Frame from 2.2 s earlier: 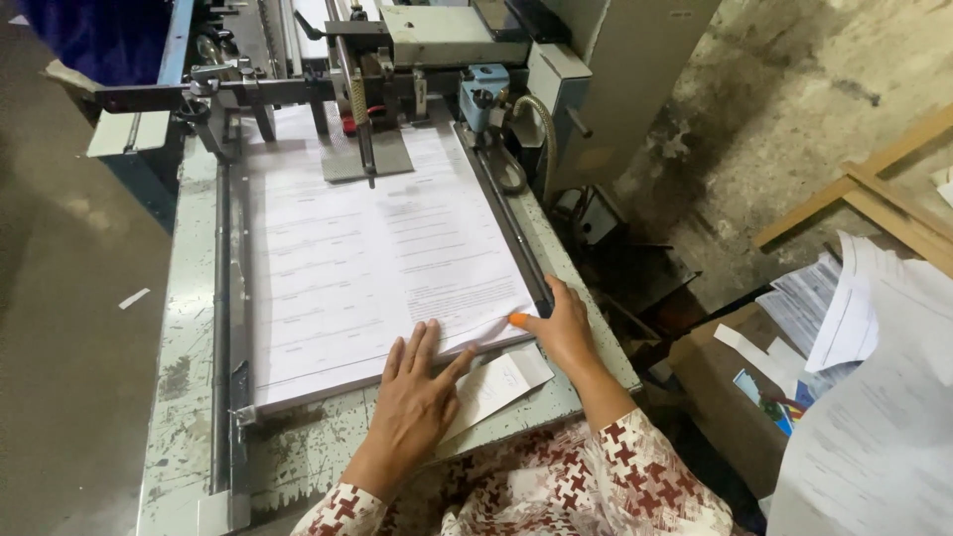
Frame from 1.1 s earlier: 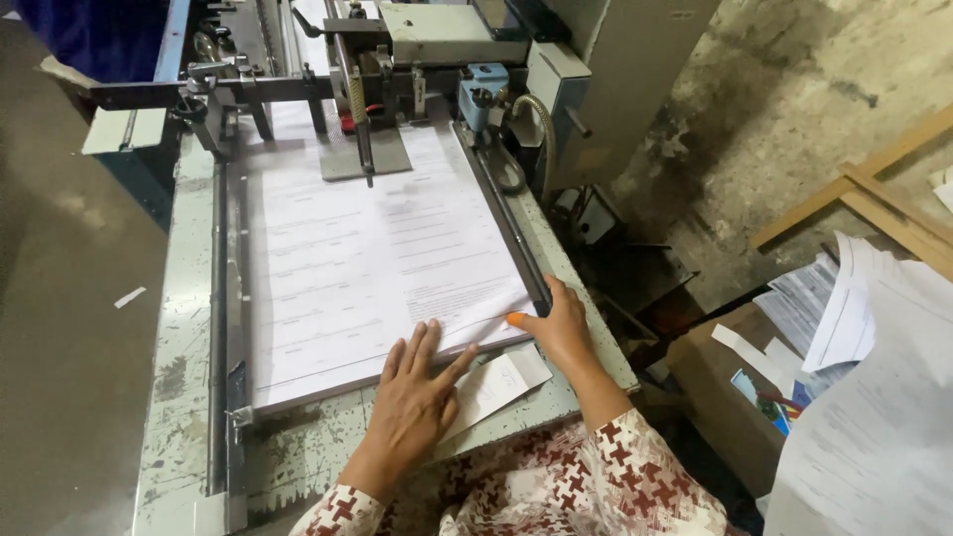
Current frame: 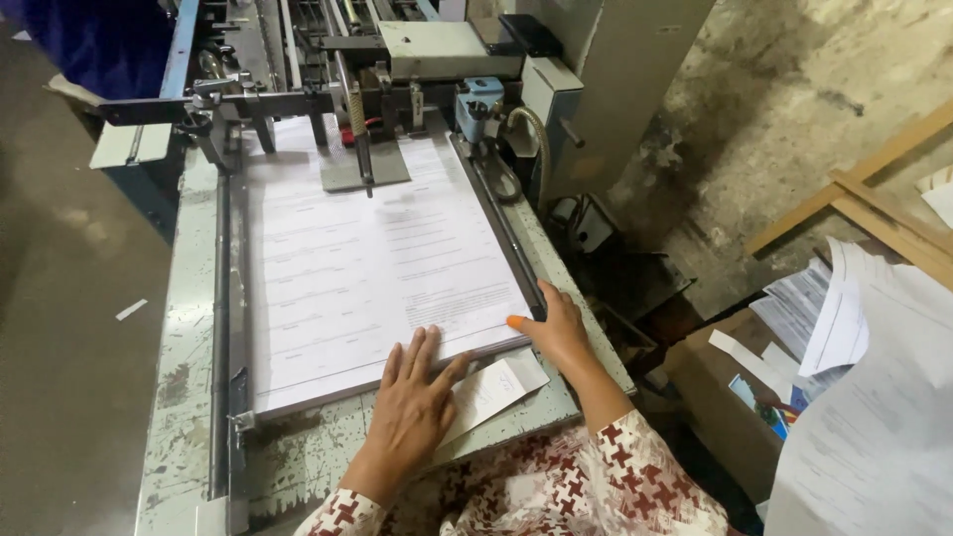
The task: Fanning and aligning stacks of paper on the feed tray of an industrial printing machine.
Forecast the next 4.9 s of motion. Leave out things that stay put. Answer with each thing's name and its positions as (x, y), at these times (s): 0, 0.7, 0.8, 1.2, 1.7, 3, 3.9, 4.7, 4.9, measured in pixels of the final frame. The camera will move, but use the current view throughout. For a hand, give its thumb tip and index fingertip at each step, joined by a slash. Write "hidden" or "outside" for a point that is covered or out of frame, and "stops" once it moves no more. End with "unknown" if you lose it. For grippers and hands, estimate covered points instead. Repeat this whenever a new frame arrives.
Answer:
left hand: (455, 395)/(470, 348) (458, 395)/(472, 349) (458, 396)/(471, 351) (450, 401)/(462, 368) (447, 404)/(455, 368) (460, 399)/(470, 349) stops
right hand: (511, 320)/(545, 280) (508, 323)/(541, 283) (506, 320)/(523, 277) (430, 314)/(415, 292) (441, 323)/(419, 311) (512, 328)/(543, 277) (510, 323)/(543, 277) (516, 321)/(542, 279) (519, 328)/(543, 276)

